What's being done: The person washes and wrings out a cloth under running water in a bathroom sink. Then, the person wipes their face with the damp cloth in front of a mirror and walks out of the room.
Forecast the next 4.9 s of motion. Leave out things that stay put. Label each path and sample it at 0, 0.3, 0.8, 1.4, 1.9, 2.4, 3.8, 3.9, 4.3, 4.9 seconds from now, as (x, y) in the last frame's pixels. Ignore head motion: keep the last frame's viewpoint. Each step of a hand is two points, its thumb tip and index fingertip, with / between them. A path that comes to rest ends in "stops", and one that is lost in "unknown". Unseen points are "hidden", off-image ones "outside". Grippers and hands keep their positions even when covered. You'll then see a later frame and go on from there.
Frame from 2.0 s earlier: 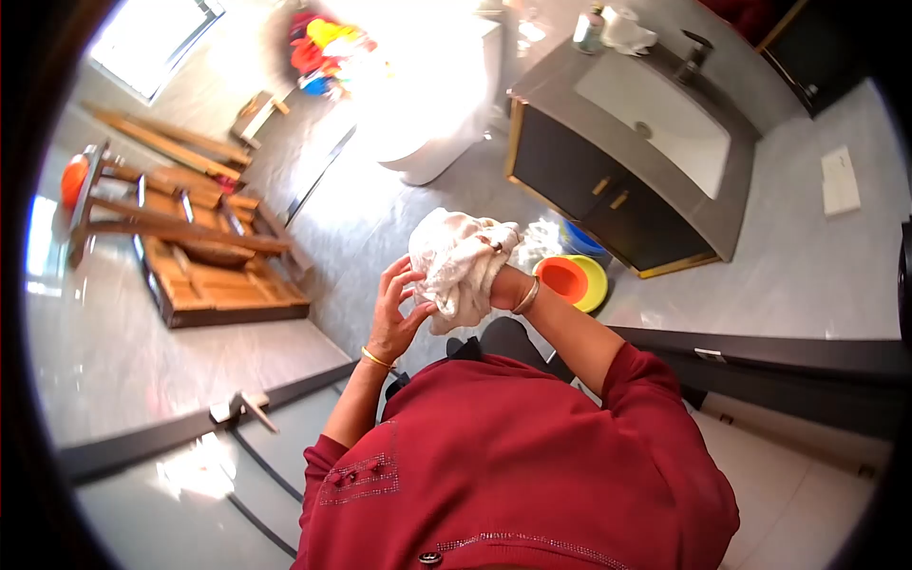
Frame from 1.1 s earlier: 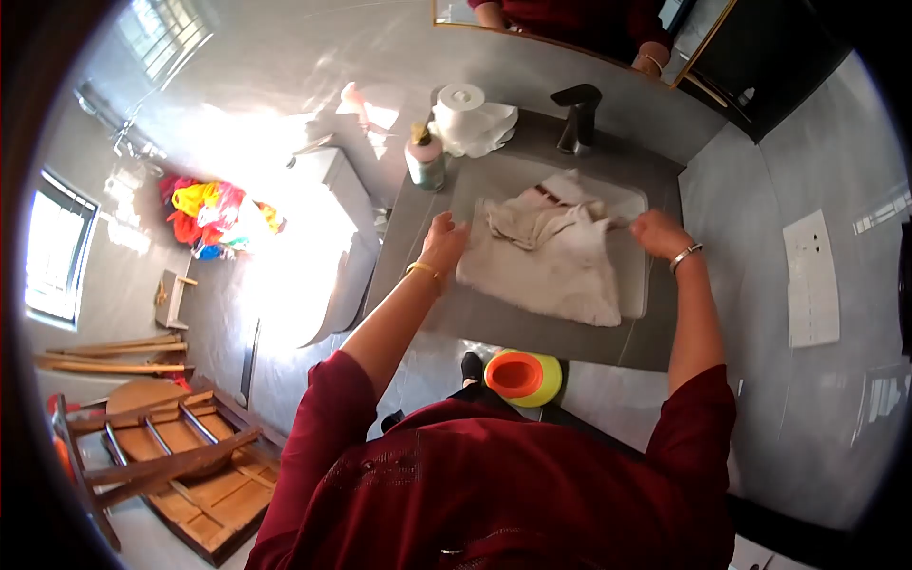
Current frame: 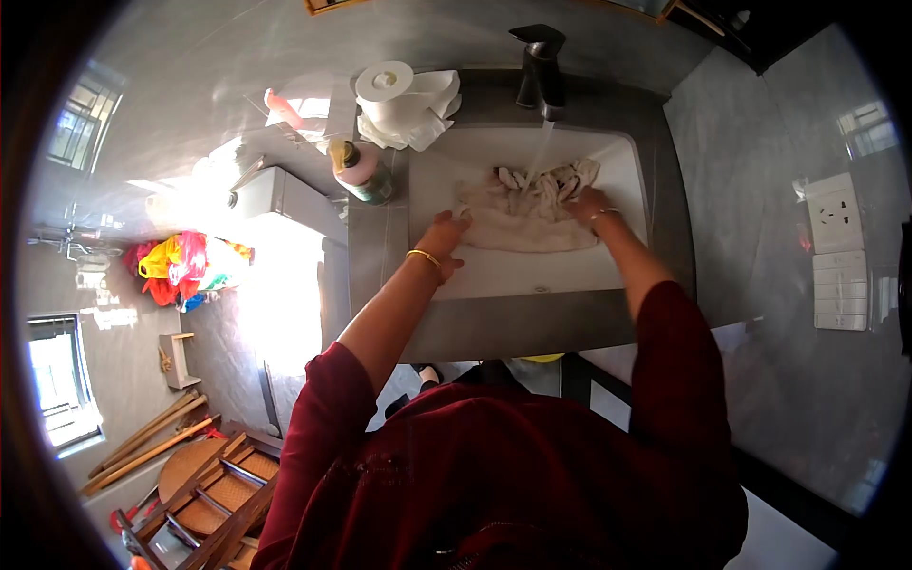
white cloth: (530, 208) (496, 207) (509, 206) (511, 202) (470, 202) (528, 208) (538, 212) (524, 216) (479, 209) (513, 221)
left hand: (468, 216)/(458, 213) (465, 186)/(485, 201) (460, 192)/(462, 199) (479, 175)/(492, 178) (474, 177)/(489, 175) (488, 231)/(485, 207) (509, 179)/(505, 166) (525, 184)/(520, 169) (569, 273)/(585, 251) (466, 189)/(471, 186)
right hand: (560, 209)/(580, 204) (489, 196)/(483, 180) (557, 179)/(563, 170) (542, 164)/(553, 162) (469, 191)/(477, 185) (562, 182)/(563, 166) (611, 193)/(620, 170) (580, 205)/(590, 192) (490, 220)/(496, 196) (551, 208)/(549, 193)

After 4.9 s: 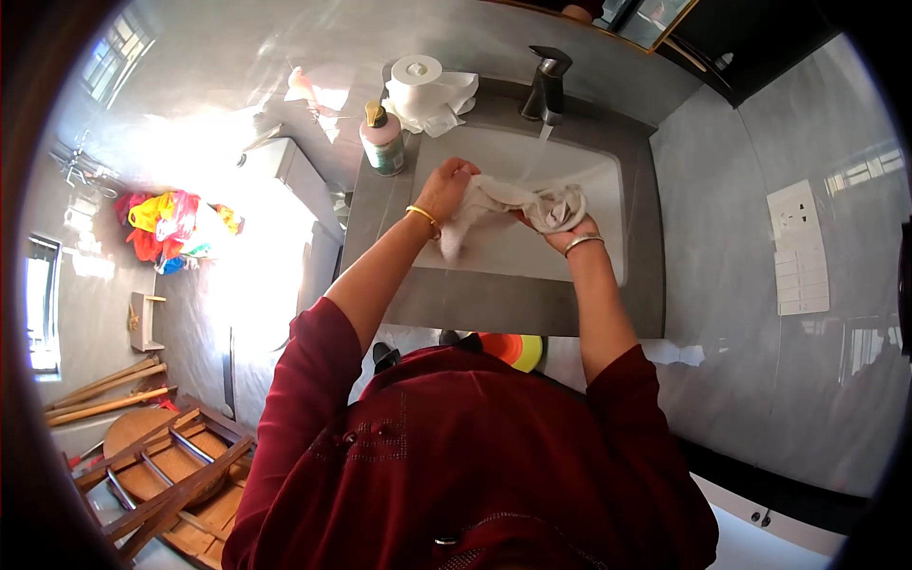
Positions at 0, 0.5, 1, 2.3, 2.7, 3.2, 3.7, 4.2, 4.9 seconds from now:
white cloth: (506, 205) (490, 226) (481, 206) (414, 185) (436, 190) (512, 201) (512, 197) (523, 199) (488, 191)
left hand: (470, 169)/(474, 170) (516, 198)/(530, 174) (448, 76)/(458, 72) (380, 112)/(382, 109) (368, 104)/(353, 86) (488, 181)/(490, 175) (506, 176)/(514, 179) (528, 165)/(534, 176) (485, 171)/(497, 178)
right hand: (541, 197)/(540, 187) (512, 220)/(506, 188) (516, 185)/(487, 181) (434, 150)/(407, 147) (474, 151)/(437, 149) (563, 172)/(551, 168) (510, 172)/(517, 172) (528, 155)/(534, 167) (489, 178)/(501, 175)

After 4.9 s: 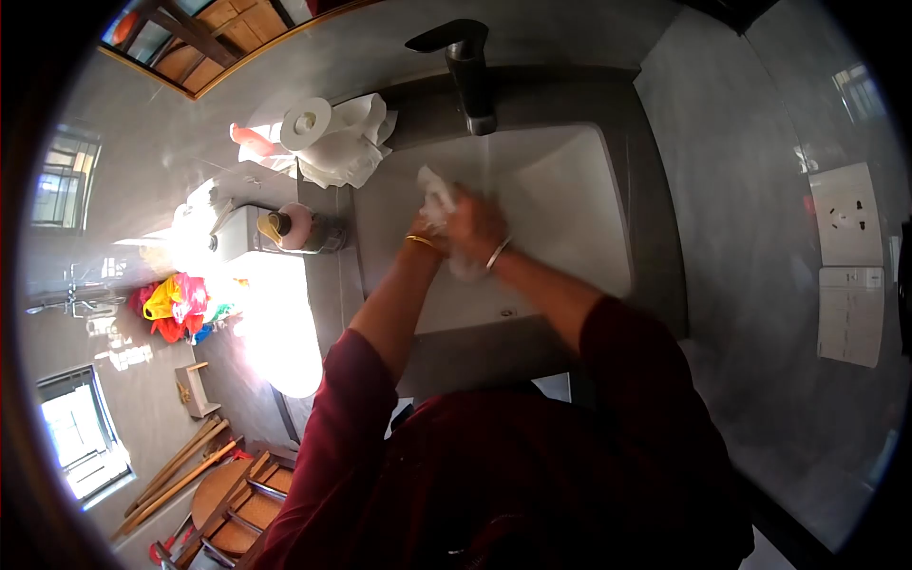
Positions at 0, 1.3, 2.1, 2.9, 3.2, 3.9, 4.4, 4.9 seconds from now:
white cloth: (447, 217) (465, 216) (438, 214) (475, 211) (425, 218) (481, 222) (415, 208) (425, 225)
left hand: (437, 192)/(456, 191) (449, 206)/(456, 206) (427, 194)/(449, 200) (432, 195)/(451, 199) (438, 196)/(454, 193) (408, 175)/(419, 170) (413, 191)/(437, 187) (441, 198)/(458, 202)
right hand: (439, 208)/(455, 194) (473, 191)/(485, 189) (417, 209)/(421, 205) (505, 177)/(516, 177) (439, 197)/(454, 194) (510, 215)/(502, 203) (409, 224)/(428, 209) (430, 209)/(445, 188)

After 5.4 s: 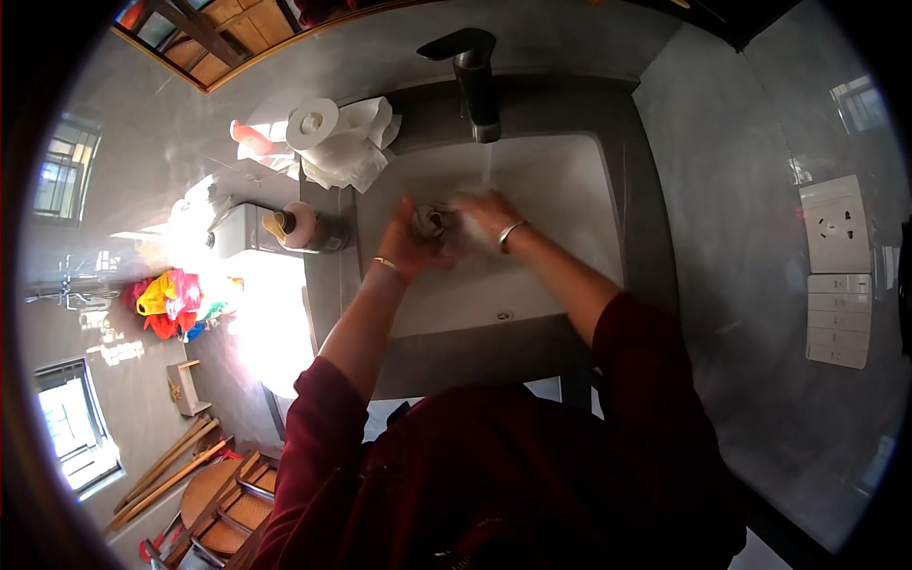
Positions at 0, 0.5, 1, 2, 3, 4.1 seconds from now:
white cloth: (450, 228) (463, 227) (475, 234) (469, 228) (422, 209) (434, 215)
left hand: (408, 192)/(446, 201) (411, 206)/(428, 214) (425, 210)/(440, 217) (428, 237)/(436, 241) (425, 206)/(442, 208) (423, 200)/(441, 191)
right hand: (458, 205)/(468, 204) (469, 206)/(487, 196) (486, 192)/(502, 192) (497, 197)/(501, 187) (398, 231)/(414, 223) (420, 206)/(431, 197)

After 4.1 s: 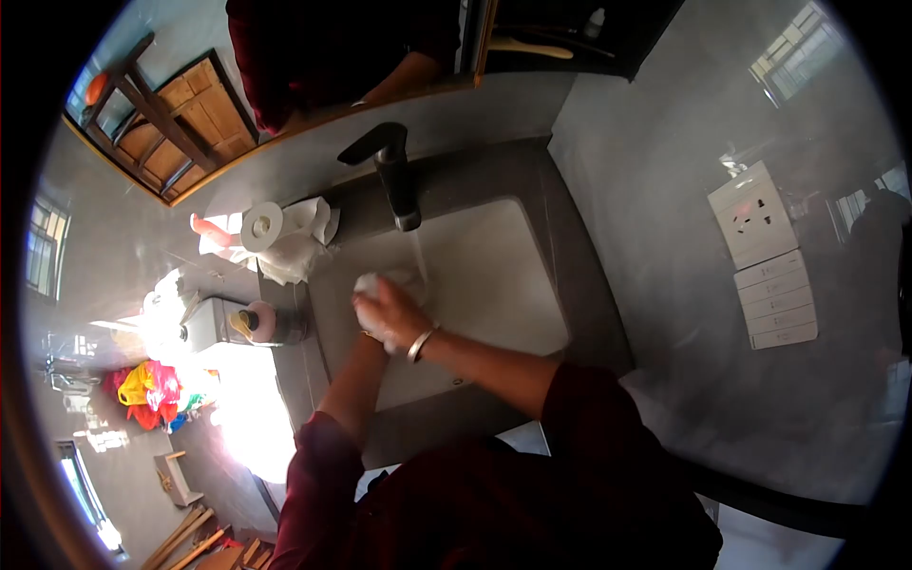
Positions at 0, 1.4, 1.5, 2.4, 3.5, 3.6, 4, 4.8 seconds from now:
white cloth: (379, 299) (382, 312) (366, 303) (422, 301) (363, 309) (405, 308) (430, 309) (415, 309)
left hand: (369, 285)/(384, 275) (380, 293)/(404, 286) (379, 290)/(400, 283) (368, 302)/(385, 301) (370, 291)/(391, 282) (373, 287)/(391, 282) (367, 304)/(360, 287) (360, 281)/(376, 283)
right hand: (363, 294)/(373, 284) (374, 295)/(377, 303) (373, 301)/(383, 304) (421, 272)/(424, 277) (365, 305)/(380, 295) (412, 282)/(426, 276) (485, 281)/(492, 265) (444, 272)/(456, 258)

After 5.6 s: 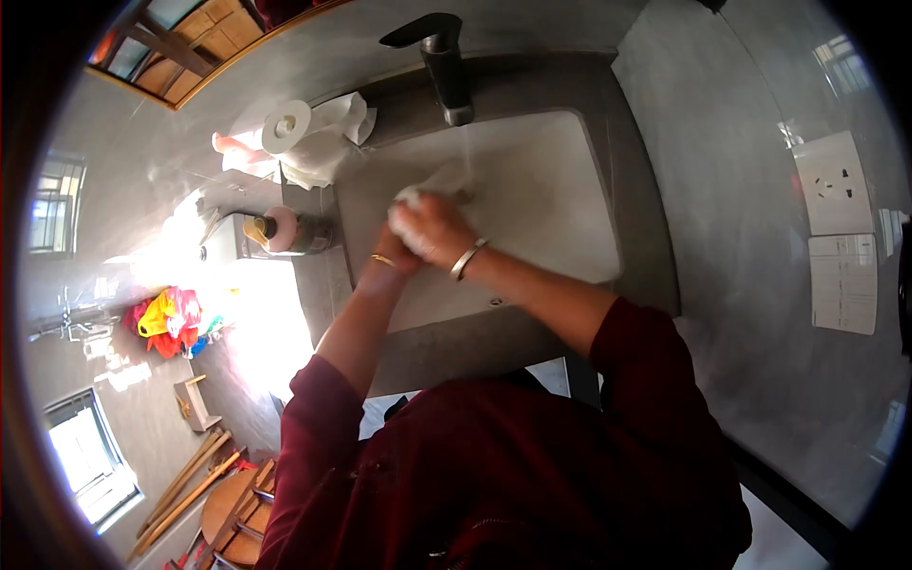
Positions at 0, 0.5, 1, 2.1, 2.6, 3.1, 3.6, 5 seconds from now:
white cloth: (425, 204) (433, 212) (429, 209) (444, 232) (452, 228) (435, 217) (457, 236) (449, 238)
left hand: (407, 201)/(424, 198) (395, 216)/(408, 216) (403, 228)/(406, 231) (382, 217)/(409, 215) (435, 257)/(430, 224) (407, 216)/(399, 198) (417, 197)/(409, 178) (422, 260)/(420, 245)
right hand: (400, 211)/(407, 213) (472, 206)/(472, 202) (467, 205)/(459, 187) (464, 195)/(470, 190) (475, 201)/(476, 194) (462, 226)/(455, 184) (496, 194)/(503, 184) (420, 261)/(381, 244)

